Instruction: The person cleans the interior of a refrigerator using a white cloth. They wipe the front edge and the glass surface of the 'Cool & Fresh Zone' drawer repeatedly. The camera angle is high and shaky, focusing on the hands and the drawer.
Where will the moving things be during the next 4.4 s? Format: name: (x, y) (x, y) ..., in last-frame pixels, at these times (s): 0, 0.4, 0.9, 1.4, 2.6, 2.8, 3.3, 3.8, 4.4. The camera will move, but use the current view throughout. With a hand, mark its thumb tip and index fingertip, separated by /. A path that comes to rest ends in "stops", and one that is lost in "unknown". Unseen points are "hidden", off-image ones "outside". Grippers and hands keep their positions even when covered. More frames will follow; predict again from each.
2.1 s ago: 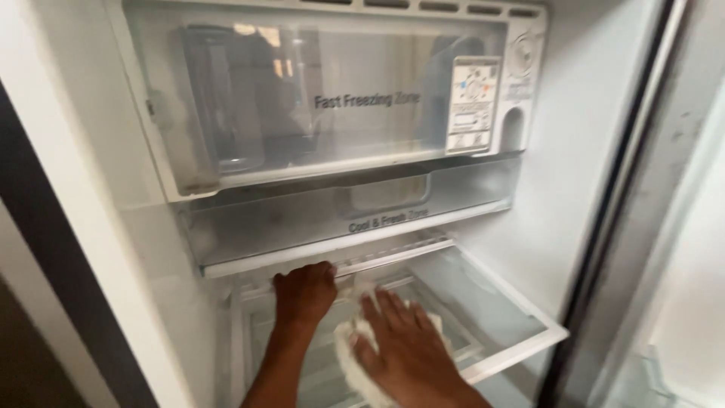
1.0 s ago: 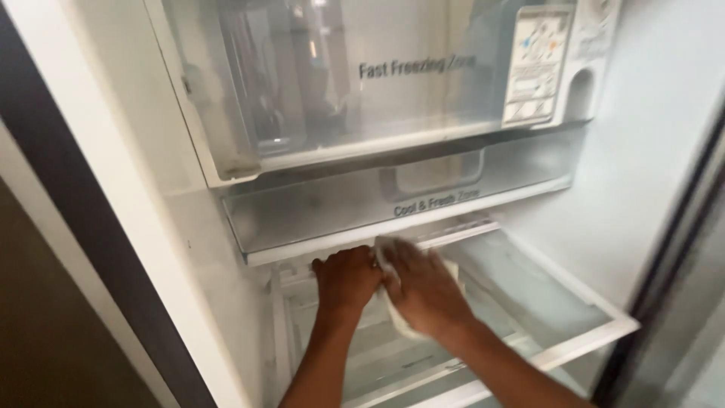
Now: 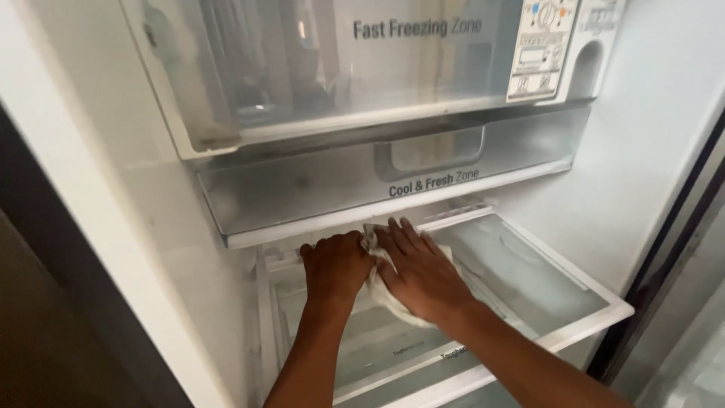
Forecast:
white cleaning cloth: (408, 278) (397, 258) (405, 278) (433, 368) (396, 251) (400, 252) (442, 334) (445, 326) (408, 254)
left hand: (368, 259)/(359, 256) (362, 250)/(358, 259) (366, 260)/(358, 259) (366, 242)/(363, 255) (362, 253)/(357, 262) (365, 249)/(358, 256) (363, 244)/(363, 253) (366, 246)/(363, 251) (369, 254)/(363, 257)
right hand: (381, 270)/(381, 238) (379, 247)/(372, 226) (377, 268)/(378, 236) (413, 366)/(406, 321) (372, 230)/(377, 217) (379, 240)/(382, 226) (425, 326)/(410, 288) (423, 310)/(413, 272) (387, 235)/(391, 222)

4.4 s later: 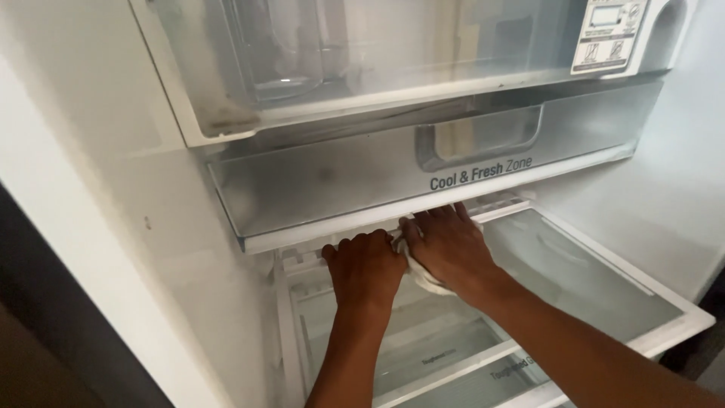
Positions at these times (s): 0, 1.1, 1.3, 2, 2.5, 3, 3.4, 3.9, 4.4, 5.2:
white cleaning cloth: (436, 255) (506, 376) (500, 366) (455, 276) (440, 251) (488, 360) (475, 304) (442, 239) (448, 236) (518, 324)
left hand: (391, 256)/(385, 259) (397, 242)/(394, 252) (396, 243)/(391, 250) (393, 254)/(390, 256) (388, 259)/(388, 262) (389, 249)/(384, 260) (387, 247)/(383, 260) (382, 245)/(377, 255) (386, 250)/(382, 250) (393, 247)/(388, 261)
right hand: (412, 234)/(416, 219) (490, 379)/(471, 324) (476, 356)/(457, 304) (425, 255)/(429, 228) (416, 231)/(419, 211) (464, 340)/(464, 286) (448, 282)/(460, 234) (423, 225)/(429, 205) (432, 235)/(433, 214) (493, 329)/(487, 280)

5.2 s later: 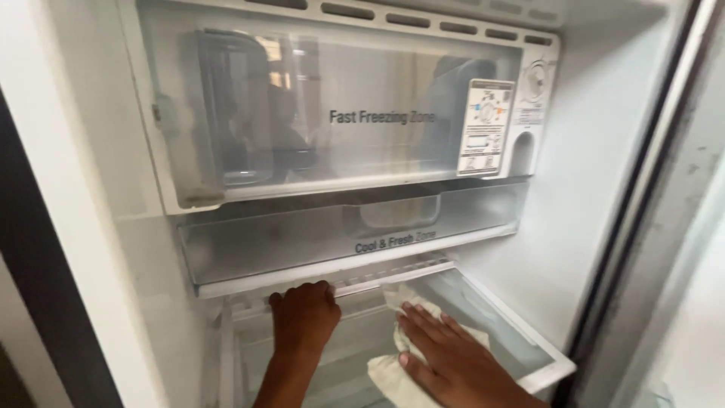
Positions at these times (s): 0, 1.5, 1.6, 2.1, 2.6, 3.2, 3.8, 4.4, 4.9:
white cleaning cloth: (426, 354) (435, 348) (441, 353) (441, 317) (416, 266) (424, 283) (487, 346) (468, 300) (469, 304)
left hand: (328, 288)/(324, 301) (328, 289)/(322, 301) (328, 290)/(321, 304) (336, 295)/(320, 296) (342, 277)/(318, 293) (338, 278)/(317, 294) (348, 291)/(325, 296) stops
right hand: (404, 358)/(405, 317) (416, 340)/(417, 306) (422, 345)/(425, 310) (415, 302)/(431, 270) (369, 270)/(384, 245) (390, 273)/(398, 252) (445, 323)/(460, 296) (439, 280)/(447, 255) (441, 267)/(441, 265)

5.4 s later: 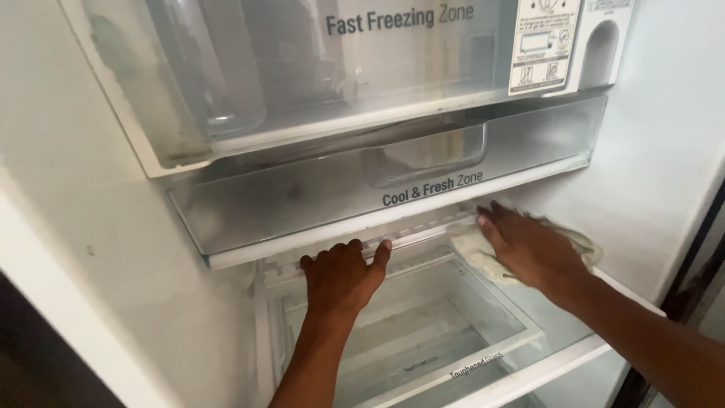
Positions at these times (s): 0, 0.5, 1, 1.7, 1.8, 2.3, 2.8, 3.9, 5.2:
white cleaning cloth: (521, 252) (568, 335) (525, 284) (500, 230) (499, 228) (502, 238) (570, 336) (490, 244) (512, 245)
left hand: (385, 242)/(360, 266) (382, 242)/(361, 261) (381, 242)/(357, 257) (382, 233)/(362, 256) (382, 231)/(361, 253) (376, 229)/(357, 255) (377, 237)/(358, 261) (365, 235)/(350, 257) (373, 264)/(359, 258)
right hand: (486, 228)/(491, 216) (508, 336)/(497, 283) (466, 278)/(473, 236) (465, 204)/(467, 191) (464, 202)/(467, 189) (466, 231)/(479, 202) (520, 322)/(536, 278) (445, 225)/(467, 201) (461, 230)/(486, 199)

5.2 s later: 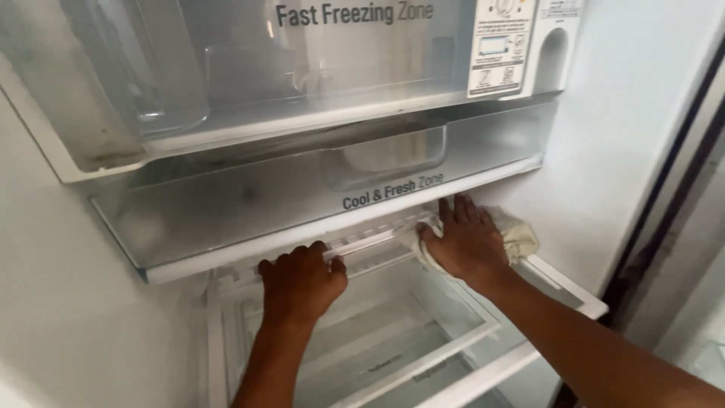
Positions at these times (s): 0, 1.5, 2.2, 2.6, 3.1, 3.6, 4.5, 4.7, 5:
white cleaning cloth: (471, 240) (425, 249) (415, 295) (421, 374) (392, 268) (388, 258) (387, 331) (388, 304) (393, 309)
left hand: (335, 263)/(321, 257) (333, 260)/(318, 260) (318, 246)/(314, 264) (319, 244)/(313, 269) (318, 249)/(313, 240) (320, 244)/(310, 233) (319, 240)/(309, 254) (313, 244)/(306, 242) (318, 239)/(305, 239)
right hand: (423, 227)/(447, 195) (363, 245)/(387, 202) (364, 290)/(378, 242) (361, 371)/(372, 289) (336, 260)/(357, 218) (325, 262)/(344, 215) (342, 343)/(333, 278) (398, 290)/(388, 221) (422, 267)/(414, 246)

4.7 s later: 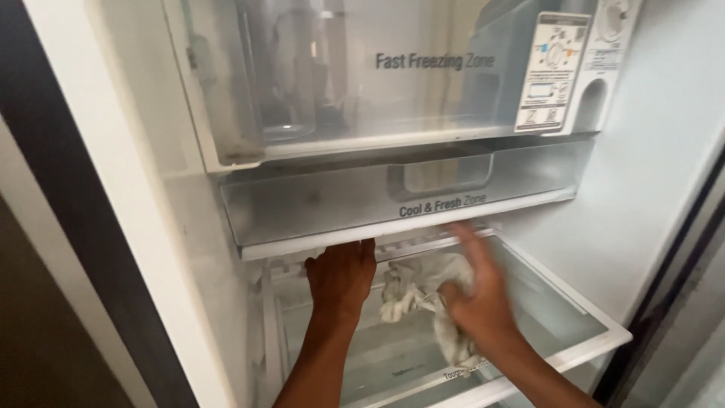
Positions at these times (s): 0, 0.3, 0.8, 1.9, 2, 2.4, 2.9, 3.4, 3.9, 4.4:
white cleaning cloth: (433, 304) (433, 311) (414, 304) (367, 272) (367, 270) (360, 331) (322, 344) (327, 296) (326, 313) (323, 350)
left hand: (365, 246)/(357, 245) (374, 241)/(361, 241) (417, 272)/(421, 229) (403, 255)/(393, 232) (403, 251)/(393, 231) (409, 307)/(397, 268) (379, 308)/(346, 264) (360, 271)/(340, 245) (363, 286)/(341, 254) (374, 321)/(345, 277)
right hand: (442, 293)/(438, 231) (462, 276)/(456, 257) (464, 261)/(452, 246) (449, 252)/(430, 256) (446, 252)/(430, 257) (430, 260)/(423, 259) (419, 290)/(434, 266) (409, 282)/(429, 258) (407, 283)/(426, 256) (402, 282)/(421, 256)

